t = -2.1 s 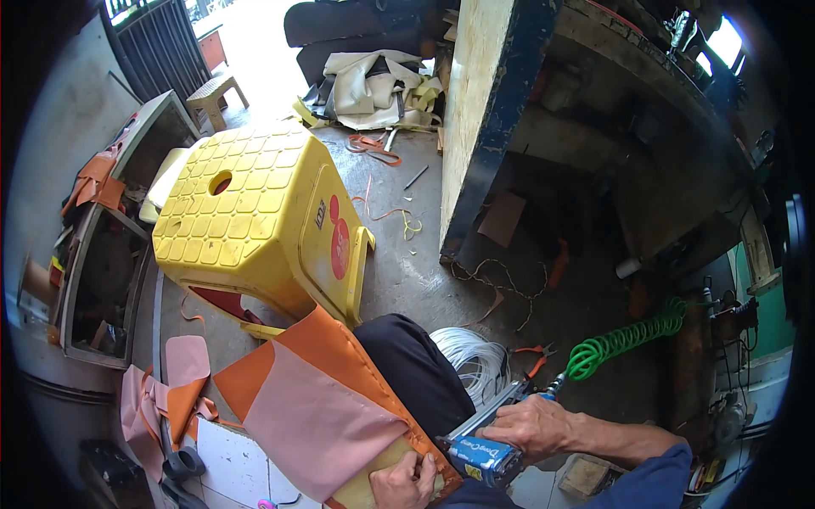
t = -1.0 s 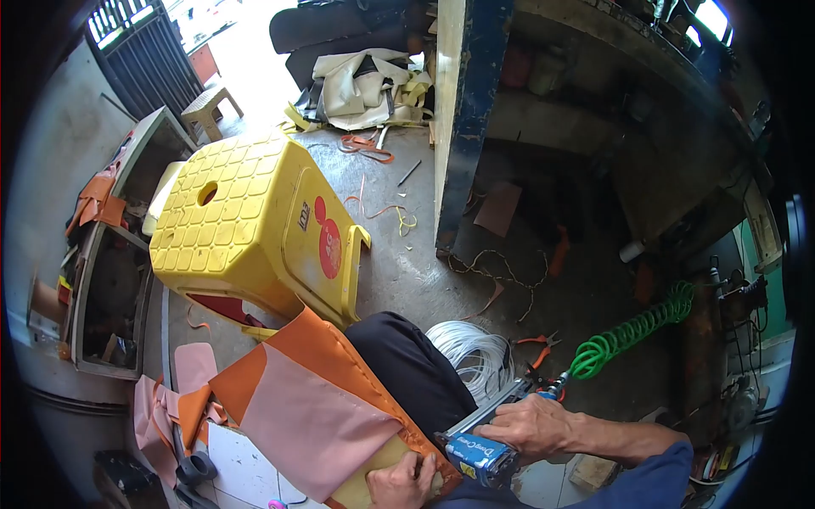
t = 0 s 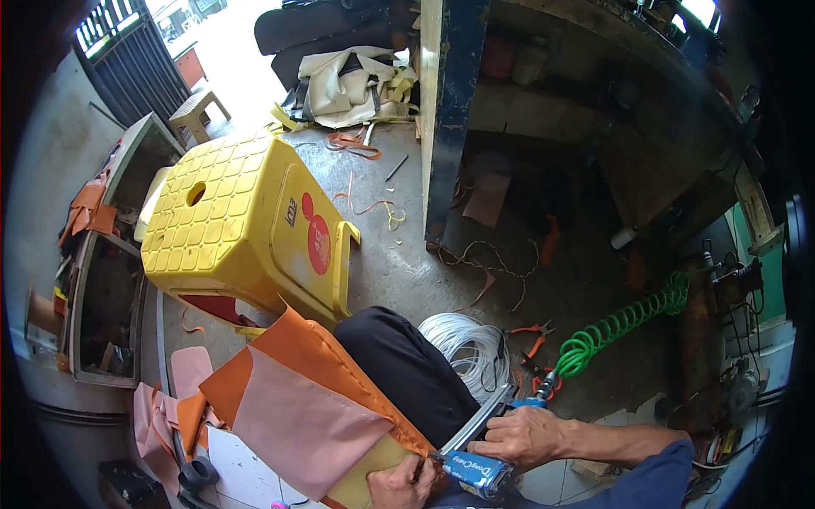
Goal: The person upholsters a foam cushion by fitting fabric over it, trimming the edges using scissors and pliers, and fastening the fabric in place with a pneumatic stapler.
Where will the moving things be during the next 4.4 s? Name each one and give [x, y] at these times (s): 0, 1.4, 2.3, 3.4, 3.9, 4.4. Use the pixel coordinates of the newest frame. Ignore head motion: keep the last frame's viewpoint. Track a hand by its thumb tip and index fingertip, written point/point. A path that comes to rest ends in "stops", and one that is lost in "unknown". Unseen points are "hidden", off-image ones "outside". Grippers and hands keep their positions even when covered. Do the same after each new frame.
foam cushion with orange and pink cover: [318, 417] [326, 421] [327, 423] [320, 424] [334, 434] [346, 445]
blue pneumatic stapler: [484, 456] [500, 447] [486, 471] [538, 402] stops
left hand: [433, 460]/[423, 468] [428, 487]/[440, 464] [426, 486]/[432, 468] [215, 422]/[221, 400] [271, 500]/[269, 479] outside
right hand: [496, 456]/[473, 443] [506, 461]/[491, 439] [489, 471]/[471, 462] [457, 458]/[468, 441] [423, 373]/[422, 332] outside

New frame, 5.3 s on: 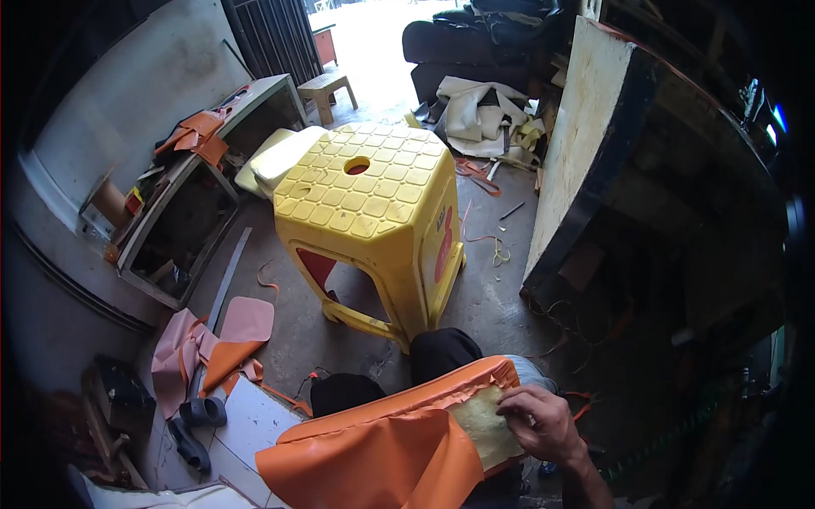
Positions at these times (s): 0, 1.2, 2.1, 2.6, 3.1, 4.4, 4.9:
foam cushion with orange and pink cover: [407, 443] [403, 437] [401, 439] [408, 437] [420, 430] [405, 427] [404, 433]
left hand: outside outside [360, 399]/[386, 361] [418, 416]/[420, 407] [386, 405]/[382, 403] [356, 449]/[355, 430] [370, 464]/[363, 432]
right hand: [503, 421]/[501, 408] [446, 439]/[461, 423] [475, 386]/[472, 394] [489, 368]/[489, 381] [491, 367]/[493, 382] [460, 352]/[462, 353] [470, 344]/[466, 349]

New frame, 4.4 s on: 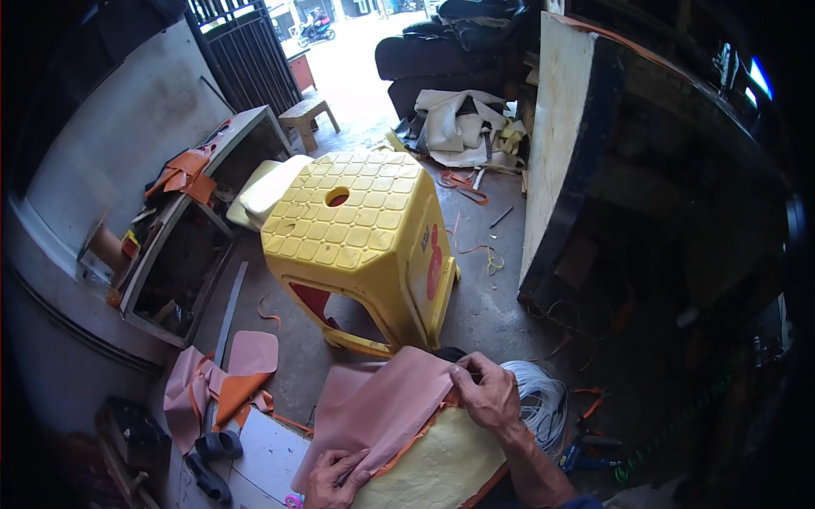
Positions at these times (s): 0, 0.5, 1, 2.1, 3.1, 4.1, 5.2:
foam cushion with orange and pink cover: [410, 445] [409, 451] [428, 449] [437, 421] [398, 422] [400, 435] [404, 424]
blue pneumatic stapler: [583, 454] [583, 454] [583, 454] [583, 454] [582, 449] [459, 379] [578, 437]
left hand: [366, 470]/[363, 452] [378, 483]/[370, 453] [443, 415]/[449, 375] [422, 381]/[419, 331] [400, 339]/[390, 343] [407, 343]/[402, 347] [347, 431]/[334, 388]
right hand: [456, 368]/[459, 369] [465, 360]/[463, 365] [470, 365]/[461, 371] [432, 327]/[423, 330] [581, 467]/[591, 434] [455, 408]/[453, 388] [566, 459]/[584, 434]

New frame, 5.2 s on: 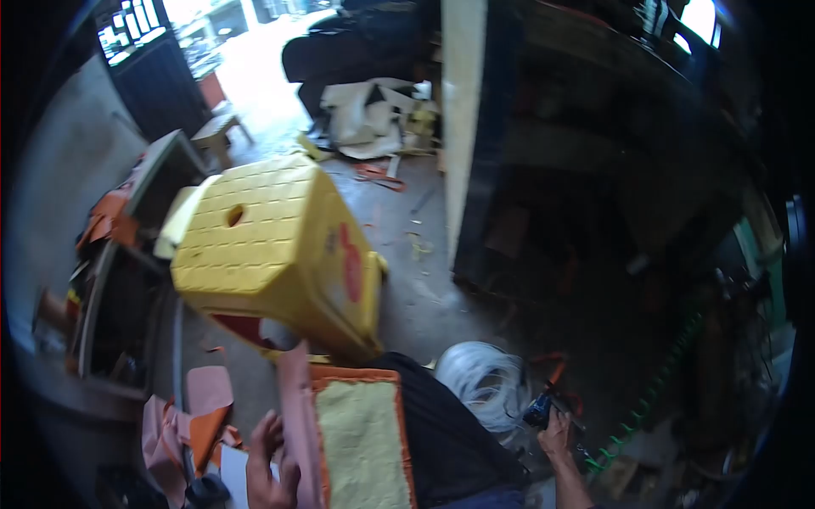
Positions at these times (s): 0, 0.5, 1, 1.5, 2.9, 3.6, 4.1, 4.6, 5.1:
foam cushion with orange and pink cover: [350, 439] [352, 437] [335, 450] [342, 451] [338, 443] [339, 444] [336, 447] [332, 443] [339, 445]
blue pneumatic stapler: [545, 411] [537, 461] stops
small black-handled scissors: hidden [533, 381] [544, 384] [523, 378] [357, 477] [358, 464] [348, 485] [334, 492] [343, 485]
left hand: [295, 458]/[272, 416] [317, 455]/[291, 406] [291, 450]/[290, 422] [294, 448]/[294, 423] [295, 446]/[292, 423] [292, 444]/[292, 423] [283, 474]/[278, 451] [298, 491]/[296, 463] [307, 486]/[300, 456]
right hand: [543, 430]/[554, 401] [524, 376]/[530, 373] [537, 381]/[547, 369] [516, 374]/[515, 363] [321, 477]/[339, 476] [331, 459]/[350, 474] [343, 492]/[343, 484] [327, 496]/[336, 492] [328, 490]/[339, 486]

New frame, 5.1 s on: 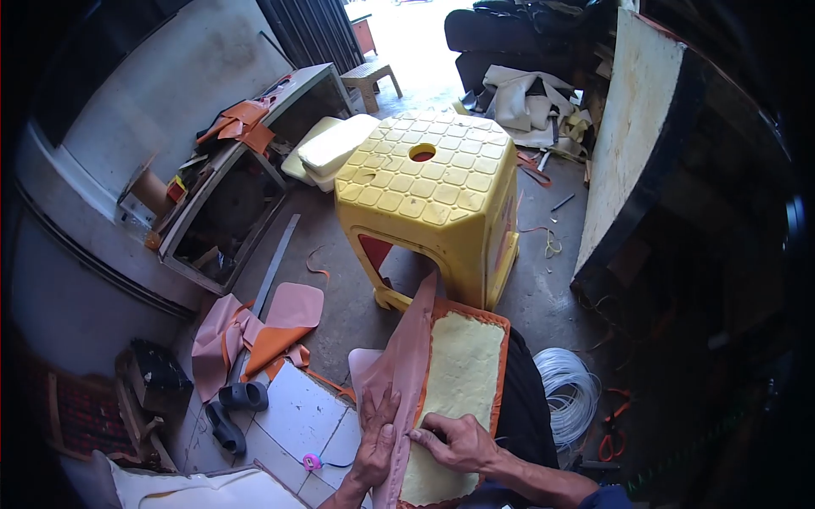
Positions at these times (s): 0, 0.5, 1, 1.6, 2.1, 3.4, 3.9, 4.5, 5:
foam cushion with orange and pink cover: [443, 397] [443, 403] [448, 388] [402, 425] [455, 427] [443, 418] [439, 416] stops
small black-handled scissors: [430, 436] [440, 446] [573, 348] [593, 394] [535, 433] [519, 410] [509, 409] [500, 407] [506, 389]
left hand: [390, 428]/[398, 396] [390, 429]/[397, 398] [419, 508]/[373, 457] [386, 383]/[447, 374] [459, 380]/[492, 365] [443, 372]/[482, 363] [442, 373]/[478, 364] [431, 379]/[470, 370] [437, 370]/[477, 363]
right hand: [415, 437]/[424, 436] [419, 442]/[431, 454] [578, 336]/[567, 342] [597, 380]/[587, 384] [525, 440]/[526, 421] [514, 415]/[515, 403] [509, 419]/[501, 400] [491, 414]/[483, 406] [500, 396]/[502, 382]

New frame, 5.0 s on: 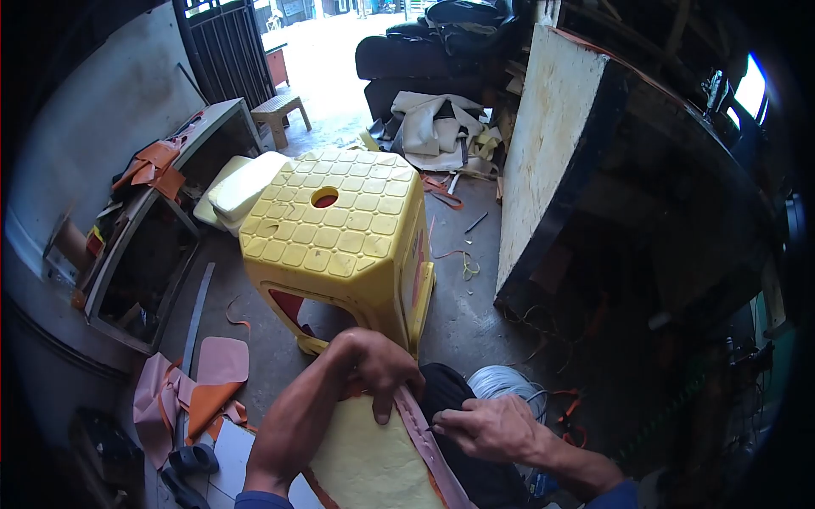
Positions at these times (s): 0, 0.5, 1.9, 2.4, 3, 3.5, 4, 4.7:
foam cushion with orange and pink cover: [379, 458] [378, 456] [379, 446] [382, 445] [374, 444] [364, 444] stops
small black-handled scissors: [446, 426] [438, 426] [436, 417] [437, 412] [425, 402] [415, 410] [426, 394] [416, 402]
left hand: [371, 419]/[411, 403] [371, 418]/[407, 403] [379, 412]/[407, 399] [383, 414]/[408, 401] [375, 412]/[399, 399] [360, 414]/[384, 400] [367, 420]/[398, 405] [368, 420]/[389, 404]
right hand: [441, 435]/[440, 420] [447, 439]/[425, 421] [442, 429]/[427, 409] [444, 423]/[424, 405] [432, 410]/[436, 409] [419, 415]/[409, 409] [431, 406]/[421, 393] [422, 416]/[407, 403]

